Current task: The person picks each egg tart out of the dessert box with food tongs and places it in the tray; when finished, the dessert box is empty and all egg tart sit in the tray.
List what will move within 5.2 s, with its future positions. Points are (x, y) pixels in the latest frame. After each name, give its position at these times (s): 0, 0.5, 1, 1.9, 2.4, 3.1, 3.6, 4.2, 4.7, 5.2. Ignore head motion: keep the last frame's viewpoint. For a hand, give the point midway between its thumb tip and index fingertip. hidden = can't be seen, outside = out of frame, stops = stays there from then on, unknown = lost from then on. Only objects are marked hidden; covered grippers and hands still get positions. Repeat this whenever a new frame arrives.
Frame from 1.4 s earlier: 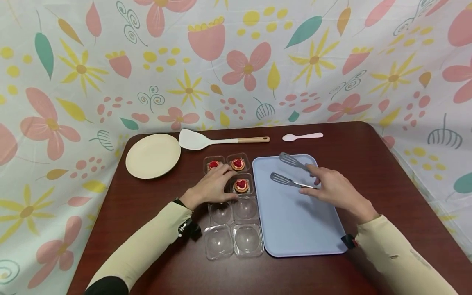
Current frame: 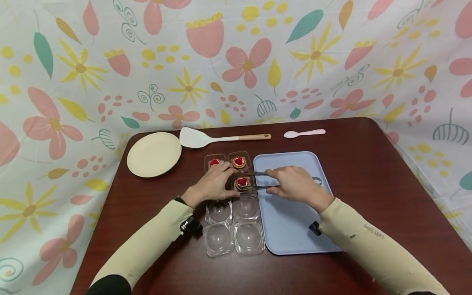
metal food tongs: (274, 180) (272, 180) (269, 179) (277, 177) (288, 171) (301, 169) (306, 171) (308, 173) (301, 167) (287, 162)
red-topped egg tart: (242, 183) (242, 183) (242, 183) (246, 179) (256, 170) (271, 166) (276, 168) stops
left hand: (247, 184) (246, 184) (247, 184) (247, 185) (247, 185) (247, 185) (247, 185) (247, 184) (247, 183) (245, 170)
right hand: (273, 183) (272, 184) (271, 185) (275, 182) (284, 173) (299, 170) (303, 173) (306, 174) (298, 167) (282, 162)

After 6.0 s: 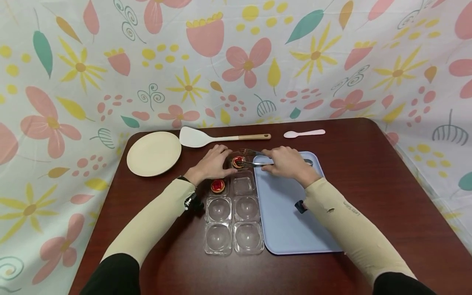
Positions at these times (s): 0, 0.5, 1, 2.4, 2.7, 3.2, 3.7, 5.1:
metal food tongs: (271, 160) (266, 158) (264, 158) (272, 156) (282, 155) (296, 157) (310, 162) (328, 174)
red-topped egg tart: (238, 162) (238, 162) (238, 161) (244, 156) (252, 153) (265, 153) (278, 155) (294, 168)
right hand: (268, 160) (264, 159) (262, 160) (269, 158) (279, 158) (294, 159) (308, 162) (325, 173)

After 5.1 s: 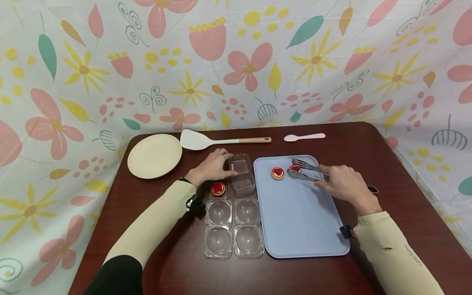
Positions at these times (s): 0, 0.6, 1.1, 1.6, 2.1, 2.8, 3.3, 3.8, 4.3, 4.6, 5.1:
metal food tongs: (328, 177) (326, 175) (315, 171) (298, 167) (283, 166) (262, 173) (253, 176) (250, 179) (247, 180) stops
left hand: (242, 164) (243, 164) (241, 161) (236, 166) (228, 174) (220, 184) stops
right hand: (325, 176) (323, 175) (311, 171) (294, 168) (279, 168) (256, 175) (246, 179) (244, 182) (243, 182) stops

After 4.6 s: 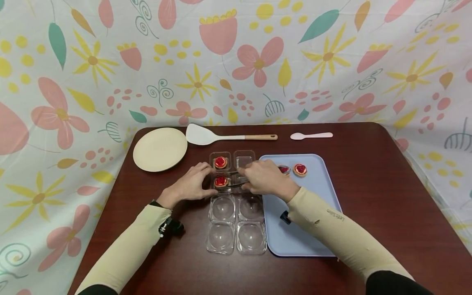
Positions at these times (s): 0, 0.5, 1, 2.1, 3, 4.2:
metal food tongs: (251, 177) (250, 178) (250, 177) (262, 173) (280, 176) (307, 184)
red-topped egg tart: (221, 182) (221, 183) (222, 182) (229, 177) (246, 176) (274, 179)
right hand: (249, 180) (249, 183) (251, 184) (257, 179) (275, 179) (302, 185)

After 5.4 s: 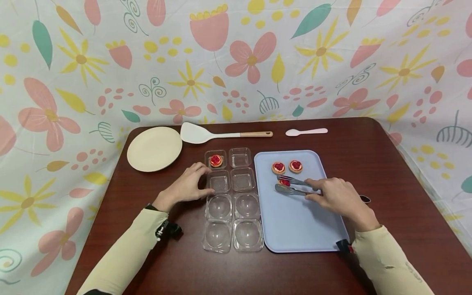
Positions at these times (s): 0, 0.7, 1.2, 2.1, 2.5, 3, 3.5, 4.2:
metal food tongs: (318, 190) (318, 191) (314, 187) (278, 161) (267, 156) (257, 153) (249, 155) (244, 155)
right hand: (313, 190) (313, 193) (308, 188) (273, 162) (262, 158) (252, 156) (244, 156) (240, 156)

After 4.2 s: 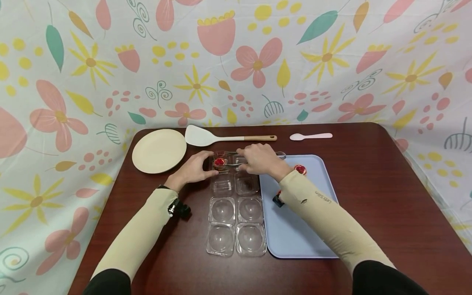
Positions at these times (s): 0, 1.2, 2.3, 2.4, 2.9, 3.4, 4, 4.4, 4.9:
metal food tongs: (249, 158) (246, 158) (250, 158) (251, 158) (258, 157) (270, 159) (293, 166) (307, 175) (327, 186)
red-topped egg tart: (220, 162) (220, 162) (222, 162) (223, 161) (229, 159) (239, 159) (259, 165) (271, 168) (289, 177)
right hand: (245, 160) (244, 166) (249, 163) (249, 162) (256, 162) (266, 161) (288, 169) (301, 175) (321, 185)

